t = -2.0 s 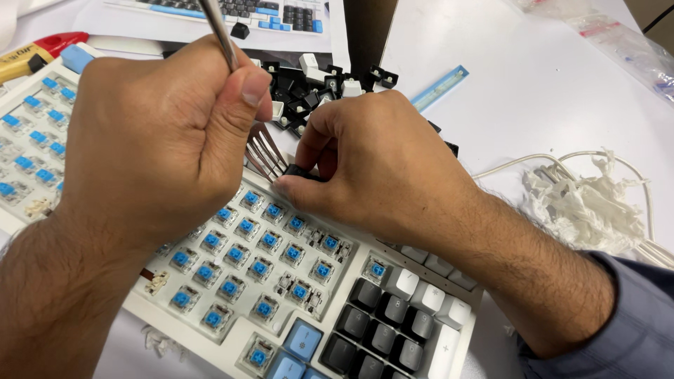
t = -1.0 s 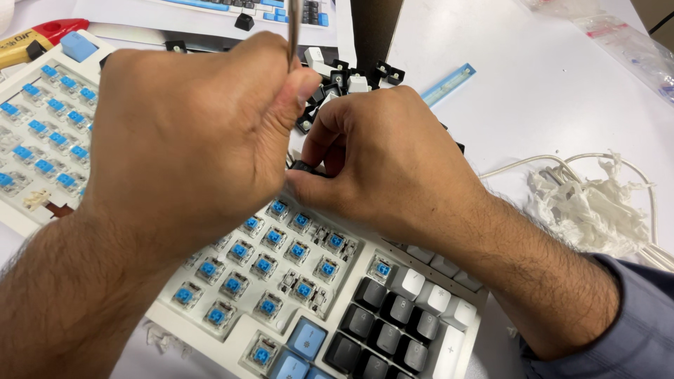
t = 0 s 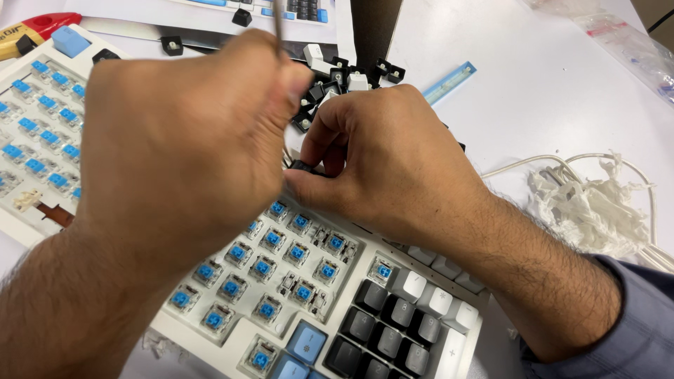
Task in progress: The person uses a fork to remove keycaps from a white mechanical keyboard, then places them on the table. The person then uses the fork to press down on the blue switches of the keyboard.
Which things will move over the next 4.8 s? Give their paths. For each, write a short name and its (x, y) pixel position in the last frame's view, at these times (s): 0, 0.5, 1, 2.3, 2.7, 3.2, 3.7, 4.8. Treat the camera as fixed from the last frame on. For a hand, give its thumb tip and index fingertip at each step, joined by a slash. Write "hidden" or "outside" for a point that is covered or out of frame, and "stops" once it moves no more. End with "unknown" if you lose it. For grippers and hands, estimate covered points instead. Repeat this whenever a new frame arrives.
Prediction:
metal fork: (280, 58) (250, 65) (226, 71) (175, 67) (191, 92) (197, 161) (210, 174) (199, 157)
left hand: (305, 69)/(272, 95) (271, 53)/(275, 85) (235, 36)/(243, 96) (160, 10)/(201, 79) (200, 64)/(221, 120) (214, 143)/(231, 187) (229, 159)/(243, 201) (217, 146)/(233, 186)
right hand: (295, 183)/(326, 173) (290, 187)/(322, 172) (285, 187)/(315, 170) (312, 155)/(325, 147) (299, 259)/(309, 236) (310, 339)/(311, 298) (309, 359)/(314, 318) (349, 271)/(352, 242)

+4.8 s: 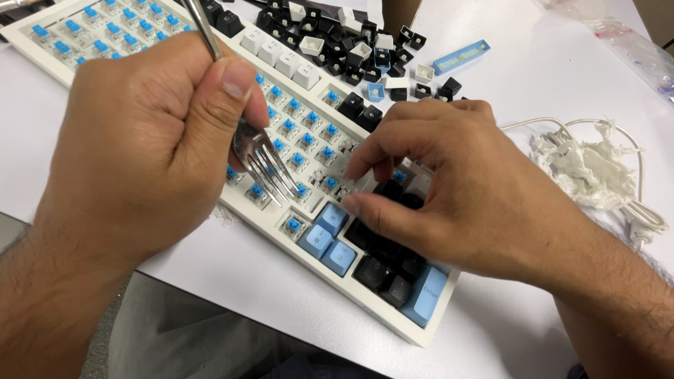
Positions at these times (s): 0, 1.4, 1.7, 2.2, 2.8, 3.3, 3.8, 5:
metal fork: (225, 82) (193, 47) (168, 30) outside (185, 23) (243, 66) (197, 19) (184, 55)
white mechanical keyboard: (268, 135) (268, 135) (268, 135) (268, 135) (273, 171) (310, 207) (299, 207) (309, 203)
left hand: (244, 71)/(252, 117) (202, 22)/(233, 90) outside/(210, 71) outside/(172, 27) outside/(223, 64) (256, 57)/(276, 116) (214, 6)/(235, 65) (199, 42)/(225, 102)
right hand: (351, 208)/(356, 185) (320, 194)/(317, 164) (320, 186)/(346, 91) (333, 160)/(352, 136) (335, 170)/(364, 150) (372, 203)/(413, 181) (293, 155)/(302, 90) (287, 134)/(286, 107)

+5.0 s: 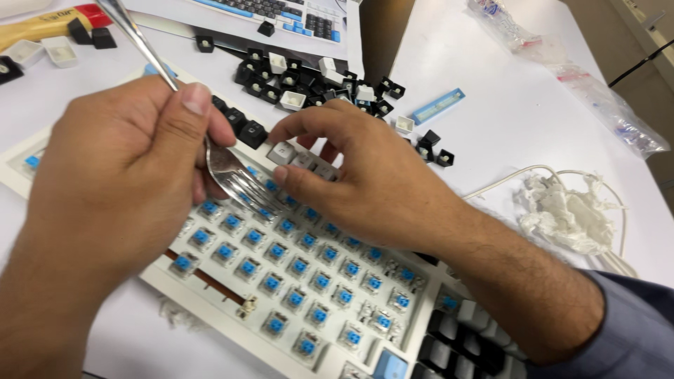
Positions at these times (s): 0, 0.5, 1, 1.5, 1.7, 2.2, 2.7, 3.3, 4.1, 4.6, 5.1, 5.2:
metal fork: (184, 103) (236, 43) (228, 46) (206, 60) (196, 61) (195, 64) (201, 59) (183, 66) (163, 68) (167, 66) stops
white keycap: (282, 154) (305, 150) (297, 149) (298, 155) (298, 155) (295, 156) (299, 150) (290, 149) (280, 148) stops
left hand: (199, 92)/(221, 144) outside/(256, 54) (250, 34)/(251, 75) (237, 55)/(246, 93) (225, 54)/(240, 92) (226, 61)/(234, 93) (230, 54)/(237, 82) (216, 56)/(222, 86) (194, 59)/(203, 85) stops
right hand: (281, 176)/(281, 148) (288, 165)/(309, 150) (290, 165)/(309, 150) (287, 168)/(311, 159) (287, 173)/(311, 165) (283, 173)/(308, 165) (286, 170)/(312, 160) (276, 166)/(298, 158) (269, 165)/(290, 149) (270, 164)/(291, 149) (270, 169)/(292, 153) (268, 164)/(291, 149)

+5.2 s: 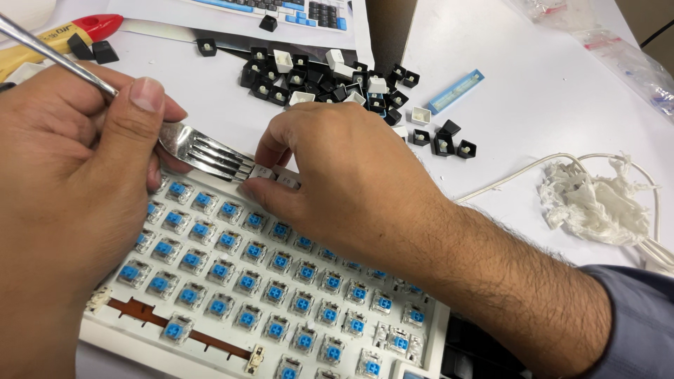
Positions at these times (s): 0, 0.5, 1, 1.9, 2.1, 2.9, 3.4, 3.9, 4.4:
metal fork: (120, 97) (122, 95) (121, 100) (121, 93) (121, 94) (109, 90) (111, 89) (112, 79) (170, 87)
left hand: (151, 83)/(171, 114) (150, 79)/(168, 110) (144, 76)/(165, 109) (142, 73)/(163, 105) (142, 70)/(167, 105) (121, 61)/(154, 99) (130, 66)/(158, 102) (127, 53)/(159, 95) (198, 77)/(195, 103)
right hand: (250, 193)/(276, 171) (259, 191)/(280, 171) (260, 192)/(281, 169) (258, 188)/(281, 166) (252, 199)/(276, 165) (239, 193)/(280, 201) (245, 185)/(291, 190) (262, 194)/(279, 174) (260, 192)/(279, 176)

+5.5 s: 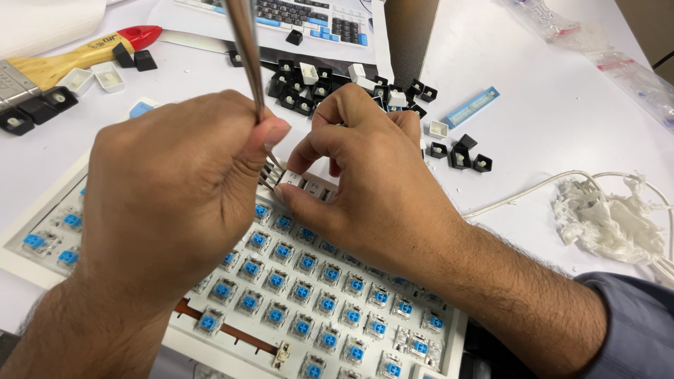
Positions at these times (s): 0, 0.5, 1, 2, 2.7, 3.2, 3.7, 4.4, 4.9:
metal fork: (257, 89) (277, 89) (243, 83) (241, 80) (261, 82) (218, 81) (199, 76) (171, 74) (106, 57)
white keycap: (293, 179) (294, 180) (288, 178) (288, 175) (288, 174) (287, 174) (287, 160) (328, 128) hidden
left hand: (284, 121)/(257, 141) (297, 124)/(273, 140) (264, 110)/(251, 119) (265, 90)/(259, 111) (280, 91)/(255, 124) (235, 74)/(230, 111) (218, 72)/(235, 112) (191, 54)/(215, 95) (107, 38)/(157, 78)
right hand: (286, 200)/(302, 180) (287, 202)/(302, 177) (283, 200)/(301, 180) (281, 196)/(298, 173) (284, 198)/(301, 172) (278, 196)/(297, 177) (272, 174)/(299, 160) (329, 144)/(339, 118) (315, 158)/(313, 143)

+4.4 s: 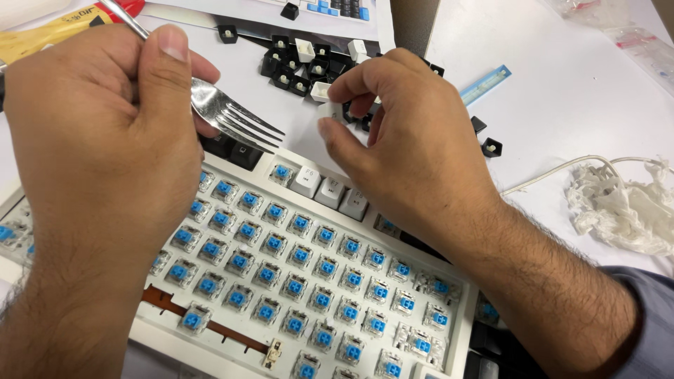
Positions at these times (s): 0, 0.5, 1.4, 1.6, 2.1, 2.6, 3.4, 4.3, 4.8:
metal fork: (158, 51) (82, 29) (102, 74) (101, 77) (64, 64) (66, 66) outside (58, 68) (97, 71)
left hand: (178, 28)/(207, 74) (81, 5)/(142, 54) (116, 75)/(117, 112) (120, 68)/(138, 108) (73, 36)/(122, 98) (85, 46)/(138, 101) outside/(63, 96) (61, 57)/(114, 98) (86, 86)/(135, 102)
right hand: (331, 129)/(341, 101) (317, 144)/(314, 128) (223, 193)/(233, 152) (210, 202)/(213, 150) (198, 192)/(210, 151) (210, 186)/(217, 149) (217, 187)/(231, 143) (240, 170)/(242, 67) (232, 186)/(248, 146)

